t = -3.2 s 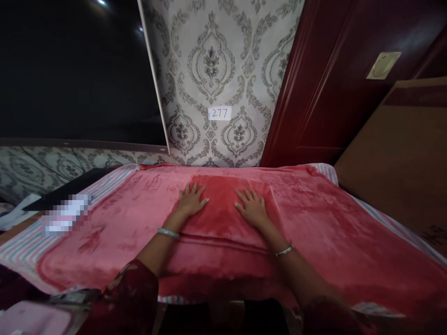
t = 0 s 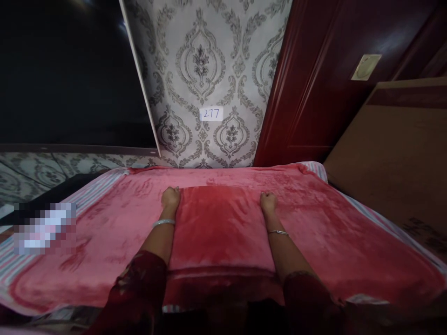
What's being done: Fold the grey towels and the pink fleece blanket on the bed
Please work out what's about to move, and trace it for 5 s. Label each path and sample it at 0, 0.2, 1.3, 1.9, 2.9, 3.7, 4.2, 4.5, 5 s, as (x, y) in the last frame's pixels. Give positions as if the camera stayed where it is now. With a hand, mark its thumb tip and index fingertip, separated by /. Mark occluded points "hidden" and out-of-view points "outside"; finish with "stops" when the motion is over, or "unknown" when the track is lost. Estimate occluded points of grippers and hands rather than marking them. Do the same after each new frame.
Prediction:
left hand: (177, 188)/(175, 193) (177, 188)/(175, 194) (159, 243)/(157, 241) (209, 239)/(205, 214) (224, 275)/(233, 253) (233, 289)/(232, 260) (207, 275)/(199, 246) (210, 271)/(202, 246) (205, 270)/(199, 245)
right hand: (262, 192)/(258, 196) (263, 192)/(260, 198) (278, 244)/(281, 249) (238, 236)/(236, 215) (212, 223)/(205, 210) (217, 205)/(213, 195) (187, 219)/(180, 210) (190, 204)/(187, 196) (192, 204)/(189, 194)

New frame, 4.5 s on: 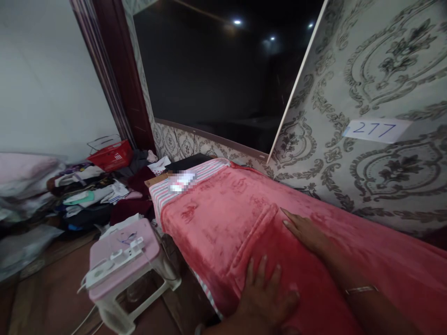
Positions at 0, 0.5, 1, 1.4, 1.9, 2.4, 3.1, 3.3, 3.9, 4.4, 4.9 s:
left hand: (296, 330)/(298, 290) (296, 327)/(298, 288) (310, 308)/(321, 294) (385, 297)/(408, 287) (376, 290)/(402, 283) (410, 308)/outside outside outside (367, 267)/(386, 259) (359, 272)/(379, 261) (332, 254)/(347, 239)
right hand: (284, 221)/(280, 209) (290, 224)/(288, 210) (325, 334)/(315, 287) (329, 334)/(317, 285) outside/(324, 287) outside/(363, 317) outside/(363, 318) outside/(361, 316) (330, 327)/(314, 284) (313, 324)/(298, 281) (311, 316)/(297, 280)

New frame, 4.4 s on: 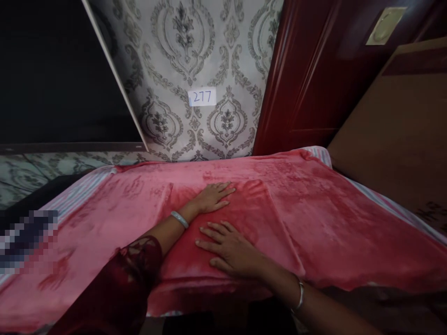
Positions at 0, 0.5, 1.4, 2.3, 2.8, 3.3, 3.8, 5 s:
folded pink fleece blanket: (220, 228) (220, 228) (220, 228) (216, 227) (215, 229) (216, 230) (217, 230) (215, 236)
left hand: (229, 203)/(235, 189) (213, 204)/(218, 188) (193, 204)/(195, 187) (157, 244)/(152, 224) (164, 224)/(159, 213) unknown
right hand: (208, 266)/(195, 244) (204, 263)/(194, 245) (173, 283)/(164, 258) (286, 250)/(276, 229) (272, 218)/(269, 210) unknown

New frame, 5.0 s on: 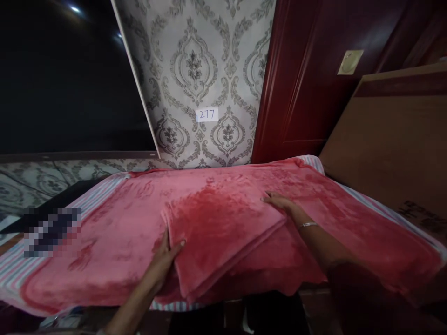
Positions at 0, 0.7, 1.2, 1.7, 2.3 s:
left hand: (181, 234)/(169, 216) (208, 212)/(203, 196) (206, 211)/(203, 196) (204, 209)/(202, 193) (215, 254)/(226, 233)
right hand: (260, 192)/(258, 184) (219, 221)/(217, 204) (217, 219)/(218, 201) (225, 210)/(224, 195) (263, 208)/(263, 198)

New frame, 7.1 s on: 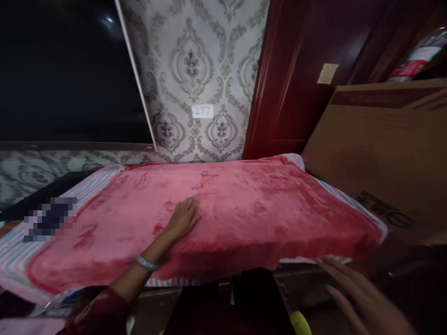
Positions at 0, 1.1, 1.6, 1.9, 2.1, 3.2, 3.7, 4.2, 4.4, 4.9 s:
left hand: (198, 215)/(198, 201) (85, 256)/(76, 248) (137, 212)/(132, 203) (131, 206)/(126, 201) (128, 206)/(124, 201) (133, 169)/(130, 171) (145, 170)/(142, 171) (171, 170)/(168, 167) (193, 174)/(192, 169) (197, 176)/(197, 171)
right hand: (328, 289)/(317, 266) (248, 224)/(244, 207) (250, 229)/(242, 207) unknown

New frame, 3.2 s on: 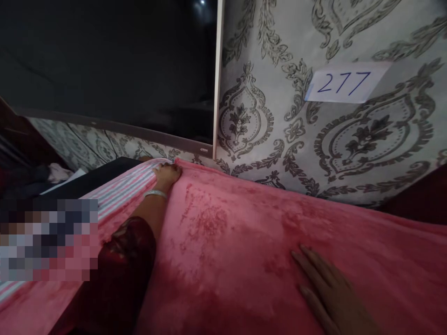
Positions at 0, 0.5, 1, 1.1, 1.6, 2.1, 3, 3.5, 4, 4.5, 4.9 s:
large pink fleece blanket: (272, 265) (267, 260) (261, 265) (261, 265) (261, 265) (304, 278) outside outside outside outside outside
left hand: (179, 167)/(175, 168) (191, 172)/(188, 170) (228, 185)/(223, 176) (267, 208)/(263, 194) (273, 214)/(272, 198) (273, 214)/(278, 195) (278, 212)/(278, 193) unknown
right hand: (308, 289)/(296, 255) (301, 285)/(292, 253) (295, 271)/(288, 243) (294, 273)/(288, 243) (410, 256)/(396, 234) outside outside outside unknown

